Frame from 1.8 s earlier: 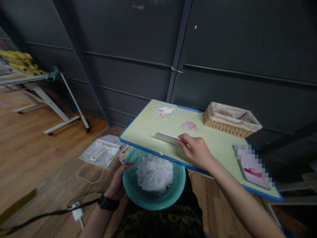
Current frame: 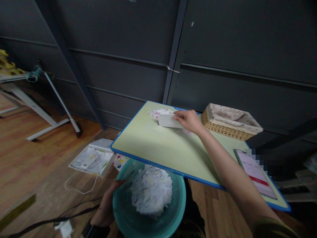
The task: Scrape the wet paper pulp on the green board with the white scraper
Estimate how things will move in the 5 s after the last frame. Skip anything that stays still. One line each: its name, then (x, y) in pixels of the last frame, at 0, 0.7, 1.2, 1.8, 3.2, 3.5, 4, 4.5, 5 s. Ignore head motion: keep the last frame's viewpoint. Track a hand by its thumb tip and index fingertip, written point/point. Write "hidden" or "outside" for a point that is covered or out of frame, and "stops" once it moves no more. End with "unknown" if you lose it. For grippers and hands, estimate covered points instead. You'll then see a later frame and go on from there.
white rectangular scraper: (170, 121) (168, 159) (178, 134) (182, 111) (182, 110) (181, 111) (182, 110) (182, 112) (182, 113)
right hand: (175, 117)/(171, 116) (180, 156)/(175, 156) (188, 131)/(184, 129) (186, 107)/(185, 105) (186, 107)/(185, 104) (184, 107)/(183, 105) (186, 106)/(185, 104) (186, 107)/(185, 105) (185, 108)/(183, 107)

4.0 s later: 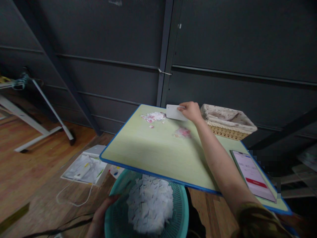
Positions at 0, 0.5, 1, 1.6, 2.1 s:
white rectangular scraper: (176, 112) (176, 114) (176, 115) (171, 121) (170, 133)
right hand: (180, 108)/(179, 106) (180, 109)/(179, 107) (179, 111)/(177, 109) (173, 116)/(172, 116) (177, 136)/(177, 135)

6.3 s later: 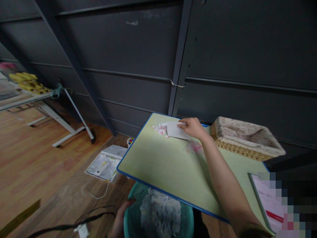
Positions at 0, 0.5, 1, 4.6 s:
white rectangular scraper: (178, 130) (178, 130) (177, 131) (186, 140)
right hand: (180, 125)/(177, 125) (180, 125)/(176, 125) (179, 126)/(175, 126) (187, 134)/(185, 137)

